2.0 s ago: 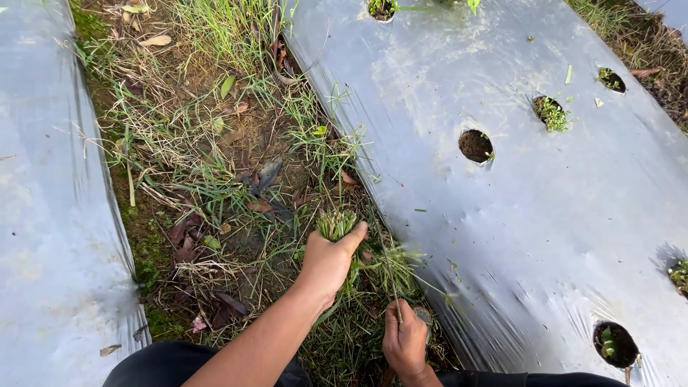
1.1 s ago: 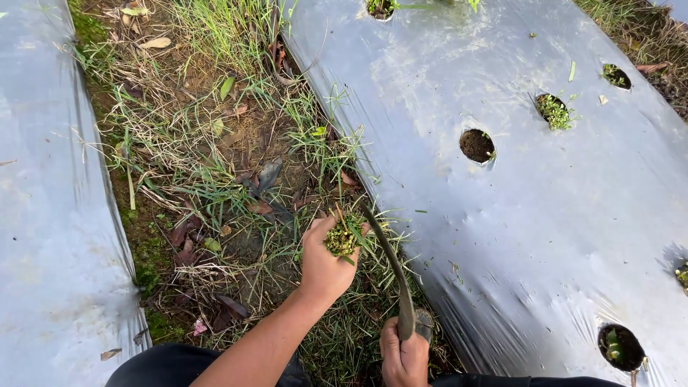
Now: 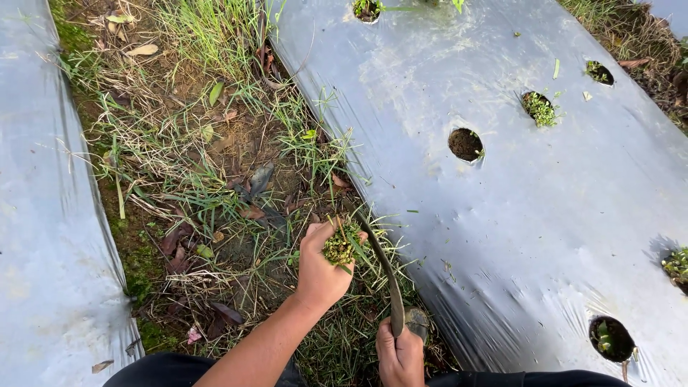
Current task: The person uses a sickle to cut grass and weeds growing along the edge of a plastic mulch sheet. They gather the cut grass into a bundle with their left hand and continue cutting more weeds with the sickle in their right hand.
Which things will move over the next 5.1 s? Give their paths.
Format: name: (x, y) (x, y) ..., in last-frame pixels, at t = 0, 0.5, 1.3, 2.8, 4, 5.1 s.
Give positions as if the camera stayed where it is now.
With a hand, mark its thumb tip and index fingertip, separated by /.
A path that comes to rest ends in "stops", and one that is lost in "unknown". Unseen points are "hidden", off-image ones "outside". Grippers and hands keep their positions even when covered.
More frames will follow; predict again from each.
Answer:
curved metal sickle: (391, 282) (404, 283) (393, 283) (426, 265) (408, 276) (414, 280)
bundle of cut grass: (341, 247) (342, 248) (339, 245) (352, 264) (359, 268) (355, 268)
left hand: (354, 245)/(357, 231) (352, 251)/(355, 233) (358, 243)/(361, 230) (346, 251)/(356, 249) (357, 242)/(365, 254) (354, 240)/(362, 250)
right hand: (382, 322)/(377, 339) (390, 324)/(382, 345) (385, 325)/(378, 342) (413, 323)/(414, 345) (404, 326)/(407, 348) (402, 334)/(399, 352)

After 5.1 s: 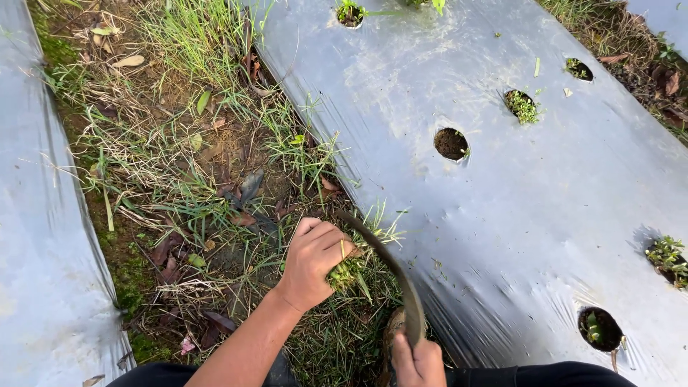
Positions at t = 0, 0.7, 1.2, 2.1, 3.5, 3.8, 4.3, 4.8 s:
curved metal sickle: (404, 281) (436, 280) (425, 290) (431, 286) (382, 296) (383, 285) (421, 286) (389, 290)
bundle of cut grass: (343, 272) (350, 287) (349, 288) (332, 255) (298, 243) (299, 239) (301, 237) (304, 236)
left hand: (342, 244)/(349, 253) (367, 261)/(354, 275) (368, 260)/(353, 270) (336, 260)/(330, 231) (322, 229)/(324, 255) (324, 226)/(324, 253) (327, 230)/(316, 231) (331, 228)/(317, 236)
right hand: (395, 335)/(392, 354) (421, 345)/(414, 358) (413, 337)/(413, 369) (414, 343)/(405, 355) (391, 340)/(387, 347) (384, 325)/(385, 332) (406, 339)/(402, 353) (384, 326)/(393, 348)

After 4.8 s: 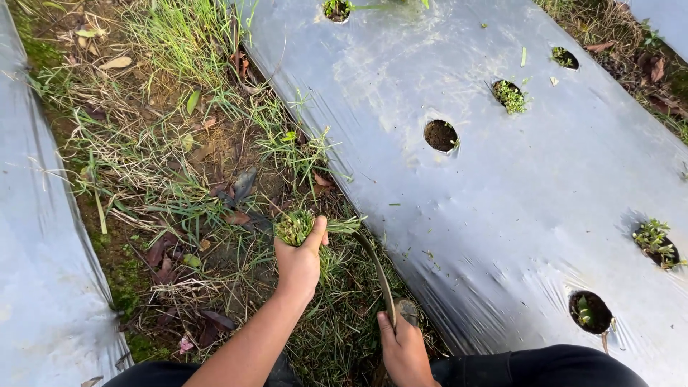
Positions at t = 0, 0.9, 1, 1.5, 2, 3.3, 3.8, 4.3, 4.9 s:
curved metal sickle: (383, 281) (392, 300) (391, 302) (383, 276) (348, 335) (357, 310) stops
bundle of cut grass: (296, 229) (313, 233) (310, 233) (318, 234) (309, 257) (333, 262) stops
left hand: (322, 220)/(308, 229) (338, 229)/(334, 252) (335, 230)/(332, 249) (341, 242)/(327, 258) (323, 274)/(295, 279) (321, 280)/(328, 292) (317, 281)/(323, 293) (310, 283)/(325, 284) (311, 287)/(327, 282)
right hand: (379, 316)/(388, 337) (396, 334)/(400, 346) (391, 337)/(398, 348) (391, 329)/(399, 338) (393, 322)/(415, 340) (404, 310)/(409, 327) (398, 312)/(410, 331) (397, 313)/(410, 330) (393, 314)/(401, 334)

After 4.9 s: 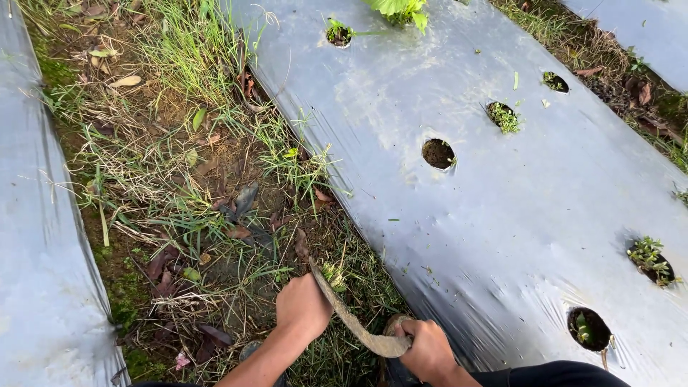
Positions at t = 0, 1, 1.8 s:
curved metal sickle: (353, 322) (352, 317) (389, 288)
left hand: (310, 302)/(326, 297) (311, 305)/(325, 300) (332, 283)/(330, 287)
right hand: (392, 330)/(400, 351) (410, 349)/(393, 340) (402, 312)/(403, 331)

